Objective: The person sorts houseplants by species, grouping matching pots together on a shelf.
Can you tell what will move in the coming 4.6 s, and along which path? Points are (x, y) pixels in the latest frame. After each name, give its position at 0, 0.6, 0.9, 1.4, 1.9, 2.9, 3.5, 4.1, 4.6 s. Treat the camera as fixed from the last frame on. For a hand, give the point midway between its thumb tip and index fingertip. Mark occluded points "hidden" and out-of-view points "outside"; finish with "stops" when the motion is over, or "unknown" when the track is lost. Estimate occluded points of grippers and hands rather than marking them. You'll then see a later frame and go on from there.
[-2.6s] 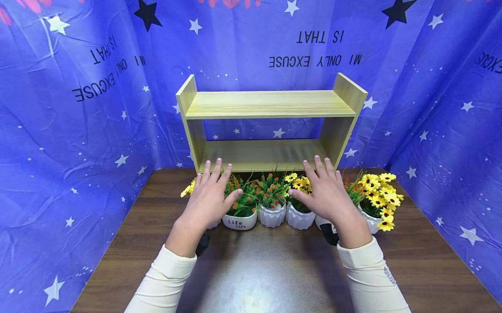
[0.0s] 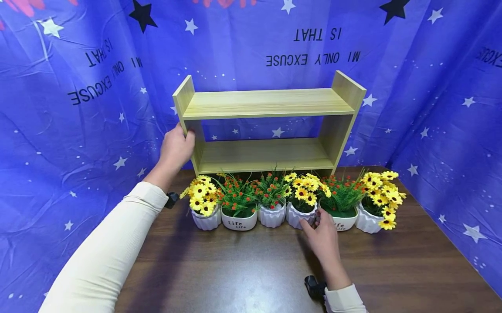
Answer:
yellow daisies in white ribbed pot: (302, 205) (301, 206) (301, 206) (302, 204) (301, 203) (302, 206) (309, 205) (317, 190) (326, 172)
right hand: (311, 215) (309, 214) (308, 213) (306, 209) (305, 208) (305, 208) (315, 209) (323, 195) (332, 177)

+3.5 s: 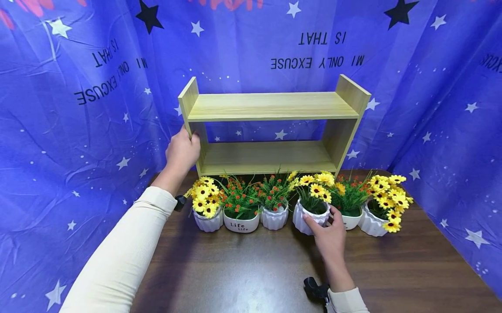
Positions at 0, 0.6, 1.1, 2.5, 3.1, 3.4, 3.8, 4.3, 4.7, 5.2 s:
yellow daisies in white ribbed pot: (312, 208) (321, 192) (330, 175) (350, 99) (343, 87) (337, 82) (331, 77) (327, 74) stops
right hand: (318, 212) (327, 197) (336, 180) (357, 106) (349, 93) (343, 90) (339, 85) (335, 80) (335, 80) (350, 90)

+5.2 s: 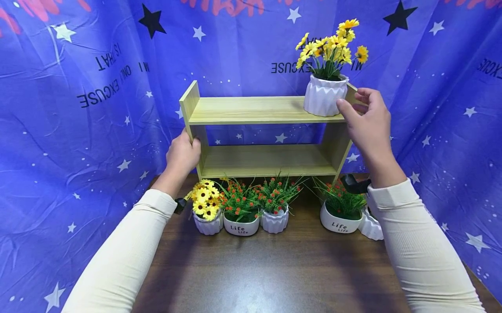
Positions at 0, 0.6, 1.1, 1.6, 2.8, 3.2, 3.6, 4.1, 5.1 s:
yellow daisies in white ribbed pot: (372, 223) (372, 223) (372, 223) (372, 223) (372, 223) (372, 223) (372, 223) (387, 212) (386, 212)
right hand: (349, 94) (365, 144) (376, 182) (391, 206) (413, 229) (406, 228) (393, 222) (390, 225) (382, 222)

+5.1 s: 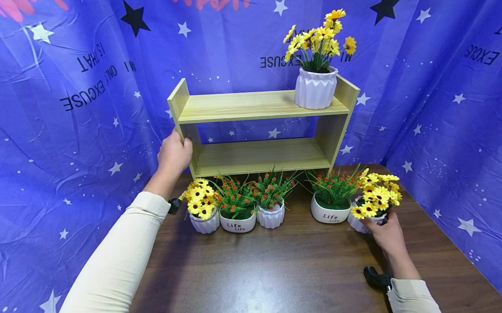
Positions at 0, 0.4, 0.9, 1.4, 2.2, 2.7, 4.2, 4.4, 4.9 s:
yellow daisies in white ribbed pot: (371, 204) (371, 204) (371, 204) (376, 200) (381, 181) (379, 166) (345, 95) (336, 86) (307, 78)
right hand: (376, 213) (378, 214) (379, 215) (384, 210) (390, 192) (386, 178) (352, 109) (343, 101) (313, 90)

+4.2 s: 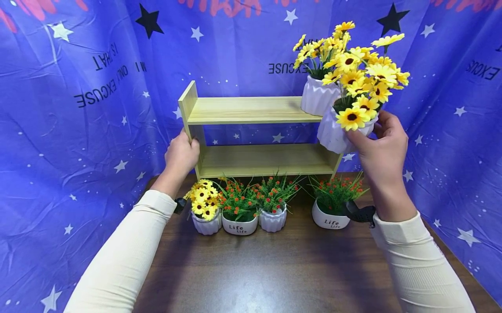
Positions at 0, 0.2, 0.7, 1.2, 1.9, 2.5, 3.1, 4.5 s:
yellow daisies in white ribbed pot: (355, 103) (346, 94) (318, 85) (292, 85) (281, 82) (276, 78) stops
right hand: (359, 117) (351, 109) (322, 97) (297, 97) (286, 92) (280, 90) (279, 86) (247, 153)

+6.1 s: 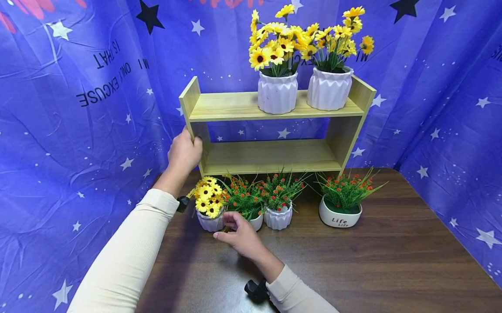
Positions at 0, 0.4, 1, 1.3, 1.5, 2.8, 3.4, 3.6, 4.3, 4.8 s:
yellow daisies in white ribbed pot: (209, 206) (209, 206) (210, 205) (210, 206) (210, 206) (212, 207) (220, 200) (225, 197) (241, 179) (248, 162)
right hand: (217, 225) (222, 219) (218, 213) (214, 213) (214, 212) (215, 212) (223, 207) (227, 204) (242, 186) (250, 171)

